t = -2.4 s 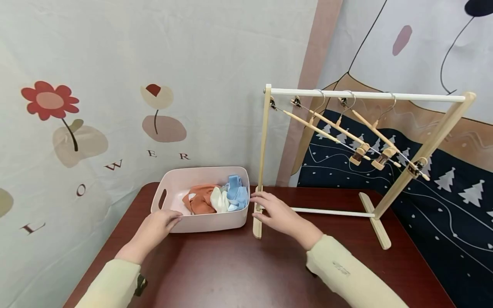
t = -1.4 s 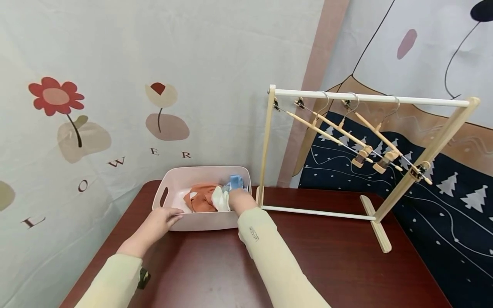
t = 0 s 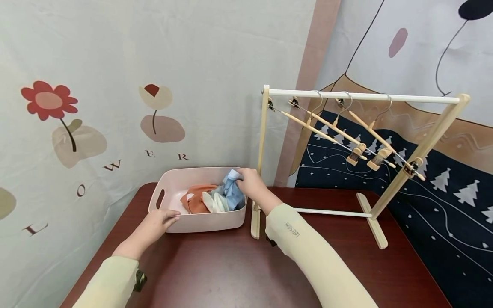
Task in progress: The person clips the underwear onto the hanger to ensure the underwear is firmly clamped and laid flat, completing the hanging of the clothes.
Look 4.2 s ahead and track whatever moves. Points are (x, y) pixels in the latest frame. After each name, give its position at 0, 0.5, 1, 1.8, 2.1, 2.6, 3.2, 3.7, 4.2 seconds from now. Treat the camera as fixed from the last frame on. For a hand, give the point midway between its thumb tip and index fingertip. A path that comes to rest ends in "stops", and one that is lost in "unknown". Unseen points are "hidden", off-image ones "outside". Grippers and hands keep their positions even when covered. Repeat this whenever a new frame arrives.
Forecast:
light blue boxer briefs: (232, 191) (232, 183) (232, 179) (240, 167) (260, 171) (275, 183) (270, 231) (271, 242) (279, 246)
right hand: (228, 176) (229, 164) (232, 153) (247, 129) (270, 132) (289, 144) (273, 201) (275, 224) (293, 229)

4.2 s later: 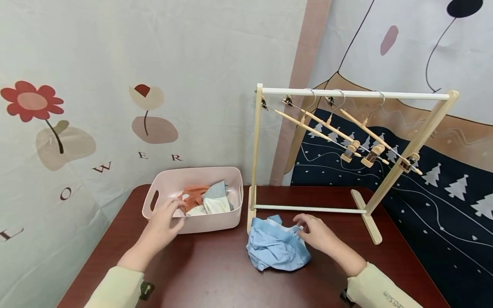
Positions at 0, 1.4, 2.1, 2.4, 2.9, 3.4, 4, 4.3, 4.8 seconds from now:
light blue boxer briefs: (276, 246) (282, 247) (273, 236) (271, 239) (273, 246) (267, 244) (283, 239) (286, 237) (293, 244)
left hand: (179, 214) (257, 239) (277, 263) (273, 271) (247, 236) (222, 220) (229, 217) (233, 218) (239, 219)
right hand: (289, 228) (296, 236) (292, 244) (292, 246) (296, 244) (303, 234) (336, 219) stops

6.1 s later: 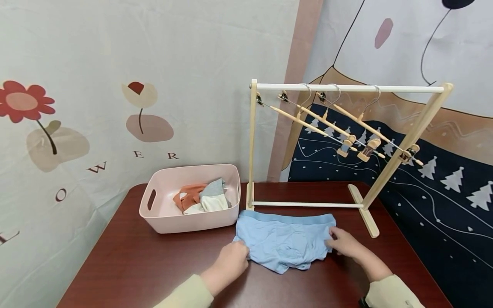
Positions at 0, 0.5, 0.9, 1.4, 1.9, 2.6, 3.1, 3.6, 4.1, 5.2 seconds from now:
light blue boxer briefs: (286, 241) (287, 243) (284, 244) (284, 244) (287, 244) (288, 249) (292, 251) stops
left hand: (237, 261) (232, 258) (264, 283) (272, 283) (275, 280) (275, 281) (261, 249) (266, 250) (272, 250) (248, 183)
right hand: (323, 243) (334, 233) (324, 268) (323, 259) (314, 276) (316, 268) (320, 239) (313, 244) (305, 240) (304, 182)

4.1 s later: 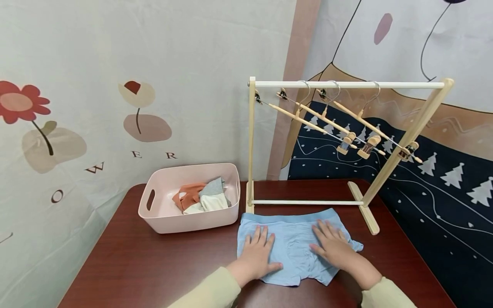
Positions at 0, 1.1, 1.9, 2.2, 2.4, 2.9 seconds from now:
left hand: (272, 249) (247, 182) (243, 148) stops
right hand: (305, 238) (304, 181) (301, 116) (297, 121) (295, 122) unknown

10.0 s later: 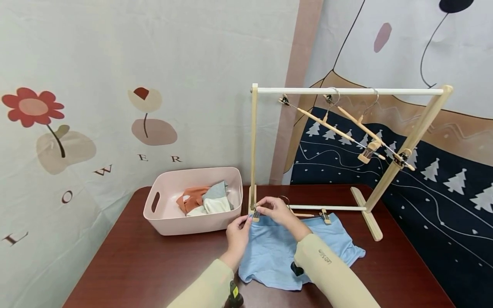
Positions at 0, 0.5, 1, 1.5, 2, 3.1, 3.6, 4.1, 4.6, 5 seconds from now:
light blue boxer briefs: (287, 253) (289, 253) (294, 253) (294, 253) (299, 253) (304, 256) (304, 259) stops
wooden clip hanger: (293, 215) (293, 217) (286, 216) (288, 217) (287, 216) (286, 228) (283, 229) (280, 226) (273, 224) (274, 217)
left hand: (244, 218) (242, 219) (238, 221) (246, 232) (287, 221) (292, 229) (291, 228) (301, 219) (301, 208) (303, 201)
right hand: (250, 209) (249, 210) (283, 221) (324, 234) (326, 232) (325, 234) (324, 234) (327, 224) (321, 222) (320, 218)

